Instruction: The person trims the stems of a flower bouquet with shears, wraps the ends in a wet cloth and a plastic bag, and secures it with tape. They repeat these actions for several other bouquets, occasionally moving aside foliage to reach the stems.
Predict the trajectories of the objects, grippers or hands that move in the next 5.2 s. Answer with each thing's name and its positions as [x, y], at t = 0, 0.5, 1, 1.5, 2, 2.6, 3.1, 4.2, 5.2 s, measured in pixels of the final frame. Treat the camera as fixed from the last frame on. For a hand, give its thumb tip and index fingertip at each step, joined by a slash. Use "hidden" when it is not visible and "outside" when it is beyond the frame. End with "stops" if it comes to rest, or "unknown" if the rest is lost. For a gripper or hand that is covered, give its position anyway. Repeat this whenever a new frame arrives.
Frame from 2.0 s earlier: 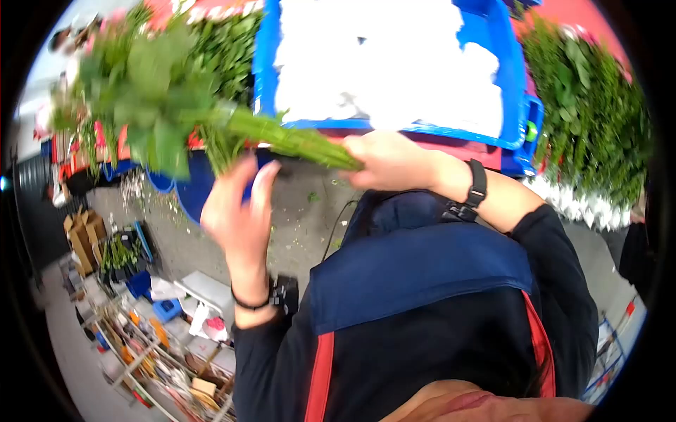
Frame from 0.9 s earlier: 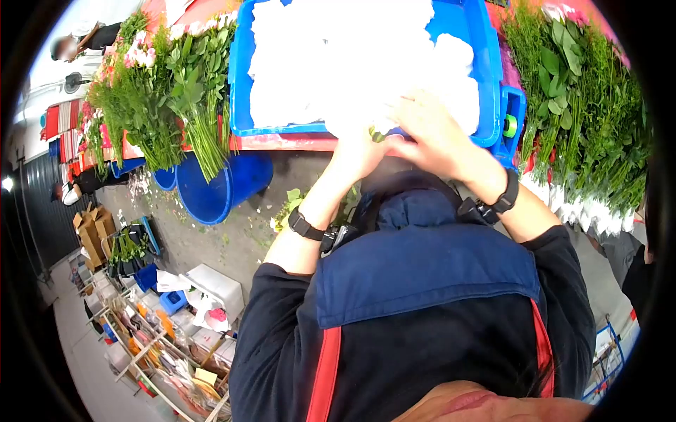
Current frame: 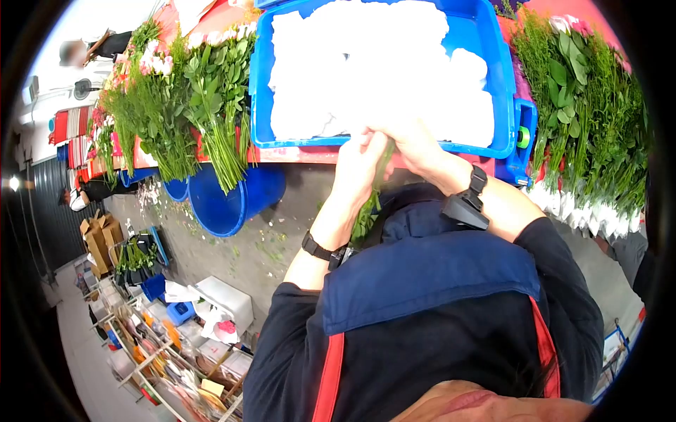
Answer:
leafy rose bouquet: [367, 209] [299, 218] [299, 204] [275, 215] [267, 208] [284, 209] [379, 237] [463, 262] [460, 273]
white wet cloth: [382, 116] [289, 107] [311, 116] [311, 126] [270, 121] [295, 103] [432, 145] [542, 239] [521, 226]
small clear plastic bag: hidden hidden [408, 108] [347, 121] [289, 141] [302, 132] [432, 158] [539, 241] [518, 229]
left hand: [376, 129]/[388, 141] [290, 116]/[305, 120] [310, 128]/[322, 140] [322, 140]/[327, 144] [268, 127]/[271, 125] [295, 150]/[301, 149] [427, 182]/[421, 174] [521, 259]/[514, 248] [502, 256]/[490, 251]
right hand: [372, 119]/[364, 132] [390, 109]/[388, 98] [409, 105]/[407, 101] [356, 112]/[355, 113] [299, 174]/[301, 167] [301, 182]/[317, 175] [413, 210]/[414, 211] [529, 217]/[531, 210] [496, 220]/[494, 216]

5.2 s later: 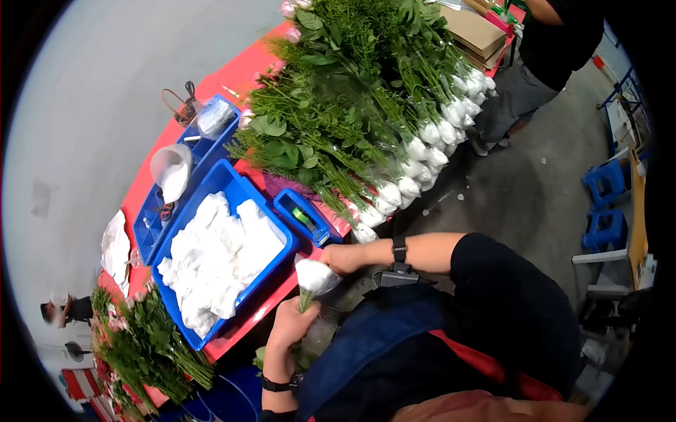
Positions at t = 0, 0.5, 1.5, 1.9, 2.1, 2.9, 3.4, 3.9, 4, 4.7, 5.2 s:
leafy rose bouquet: [290, 343] [234, 342] [401, 52] hidden hidden hidden hidden hidden hidden hidden hidden
pale pink rose bouquet: hidden hidden hidden hidden [140, 367] [125, 371] [123, 389] [160, 419] [172, 416] [206, 380] [194, 359]
left hand: [318, 307]/[312, 311] [318, 283]/[314, 287] [280, 326]/[273, 317] [219, 359]/[218, 359] [181, 371]/[183, 371] [146, 370]/[145, 375] [142, 381]/[144, 379] [185, 397]/[188, 392] [205, 391]/[207, 390] [215, 327]/[218, 332] [209, 315]/[214, 319]
right hand: [322, 283]/[322, 282] [331, 278]/[327, 268] [467, 81]/[461, 77] [448, 78]/[441, 67] [392, 104]/[380, 89] [196, 304]/[183, 300] [189, 386]/[183, 373] [206, 378]/[205, 369] [205, 370]/[202, 362] [236, 272]/[233, 266] [242, 258]/[245, 255]

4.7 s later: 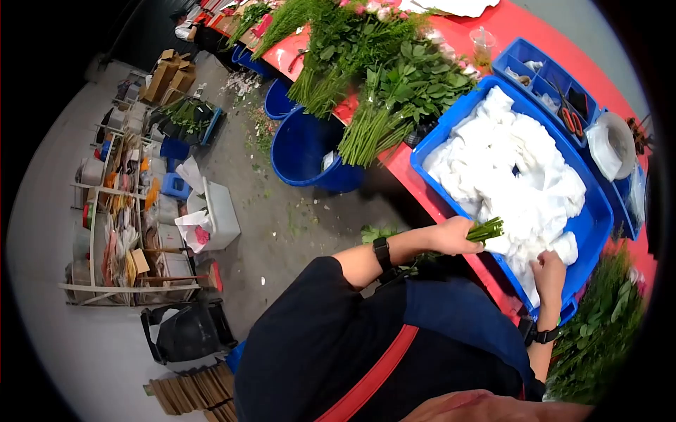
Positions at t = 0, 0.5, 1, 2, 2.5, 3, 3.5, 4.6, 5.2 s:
pale pink rose bouquet: [407, 248] [451, 252] [486, 259] [481, 267] [481, 272] [483, 267] [469, 233] [369, 224] [388, 228]
white wet cloth: hidden hidden [536, 266] [522, 235] [521, 241] [517, 236] [497, 183] [491, 205] [481, 171]
small clear plastic bag: hidden hidden hidden hidden hidden hidden [519, 232] [494, 207] [471, 172]
left hand: [480, 250]/[469, 246] [494, 240]/[484, 238] [499, 237]/[491, 239] [510, 259]/[500, 259] [513, 233]/[513, 256] [507, 237]/[510, 245] [495, 188]/[498, 193] [483, 217]/[484, 207] [470, 165]/[471, 170]
right hand: [530, 263]/[536, 261] [538, 262]/[539, 264] [541, 261]/[552, 258] [525, 243]/[530, 223] [516, 257]/[519, 213] [515, 234]/[504, 223] [521, 234]/[527, 227] [504, 211]/[504, 206] [417, 219]/[418, 220]

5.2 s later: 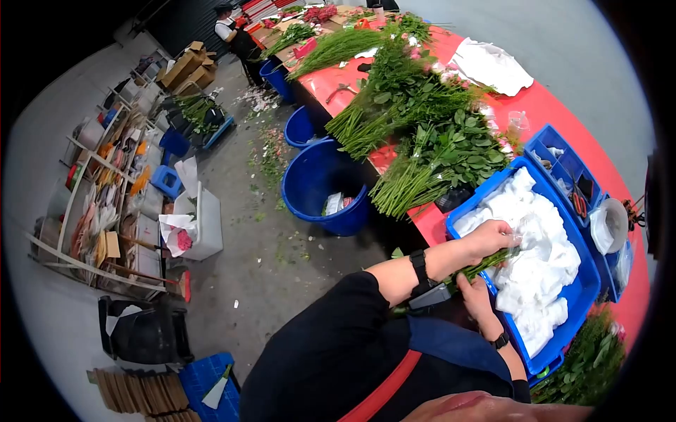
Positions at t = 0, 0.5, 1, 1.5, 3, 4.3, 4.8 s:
pale pink rose bouquet: [444, 283] [432, 279] [469, 338] [476, 363] [465, 379] [584, 350] hidden
white wet cloth: [523, 243] [519, 238] [536, 307] [519, 383] [505, 411] hidden hidden
small clear plastic bag: [514, 243] [505, 248] [526, 312] [514, 382] [503, 408] hidden hidden
strip of clear tape: hidden hidden hidden [523, 390] [511, 397] hidden hidden
left hand: [516, 237]/[513, 241] [491, 265]/[493, 254] [518, 327]/[516, 320] [501, 386]/[500, 376] [489, 403]/[492, 395] outside [526, 403]/[538, 401]
right hand: [458, 277]/[455, 278] [485, 289]/[482, 279] [505, 331]/[504, 331] [525, 391]/[525, 391] [529, 397]/[523, 392] [518, 418]/[524, 416] unknown

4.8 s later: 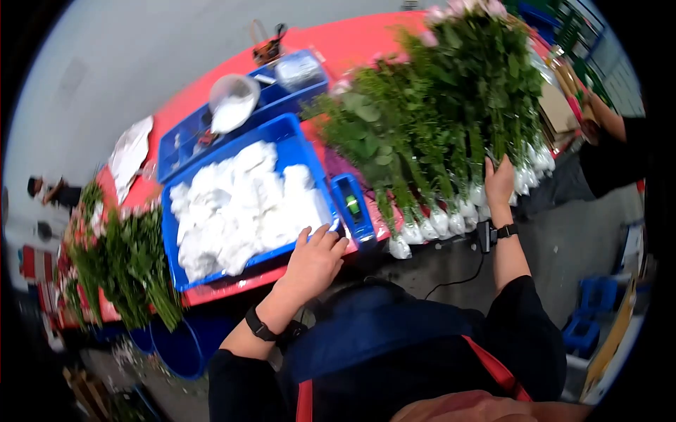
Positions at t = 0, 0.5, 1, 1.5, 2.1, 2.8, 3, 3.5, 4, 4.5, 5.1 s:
pale pink rose bouquet: [486, 95] [466, 112] [390, 119] hidden hidden hidden hidden hidden hidden hidden hidden
rose bouquet with feathery greens: hidden [118, 281] [118, 281] [111, 265] [103, 313] [188, 342] [209, 334] [219, 316] [219, 307] [223, 299] [189, 307]
white wet cloth: hidden hidden hidden hidden hidden hidden [222, 258] [205, 255] [222, 252] [222, 253] [175, 247]
left hand: [340, 260]/[345, 241] [197, 307]/[192, 301] [130, 290]/[126, 291] [122, 283]/[122, 286] [111, 307]/[115, 300] [225, 310]/[220, 309] [222, 292]/[221, 298] [233, 266]/[231, 268] [218, 257]/[233, 258] [220, 256]/[230, 254] [177, 252]/[186, 252]
right hand: [489, 159]/[503, 155] [482, 146]/[503, 151] [391, 154]/[403, 130] [260, 219]/[252, 197] [169, 329]/[170, 320] [215, 295]/[223, 284] [221, 271]/[228, 260] [216, 258]/[214, 250] [216, 262]/[214, 253] [210, 253]/[207, 247] [189, 230]/[193, 222]

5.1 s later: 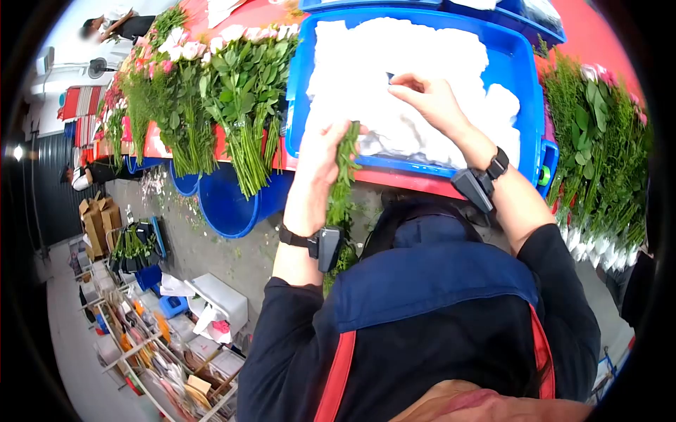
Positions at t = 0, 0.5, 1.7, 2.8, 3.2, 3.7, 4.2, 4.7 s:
rose bouquet with feathery greens: [340, 211] [300, 215] [316, 223] [331, 223] [392, 248] [438, 254] [494, 290] [493, 279]
white wet cloth: [343, 109] [289, 117] [328, 143] [381, 119] [465, 161] [523, 217] [560, 270] [551, 247]
small clear plastic bag: hidden [348, 111] [372, 135] [376, 149] [450, 177] [517, 221] [555, 271] [547, 249]
strip of clear tape: hidden hidden hidden hidden hidden [541, 211] [544, 248] [532, 234]
left hand: [346, 117]/[357, 122] [291, 127]/[302, 128] [337, 157]/[343, 160] [374, 172]/[374, 161] [442, 199]/[442, 192] [502, 237]/[493, 232] [539, 286]/[527, 282] [533, 268]/[525, 259]
right hand: [387, 98]/[386, 86] [351, 124]/[354, 105] [376, 136]/[377, 120] [362, 208]/[370, 203] [439, 201]/[442, 198] [539, 217]/[540, 215] [538, 271]/[541, 262] [530, 244]/[530, 240]

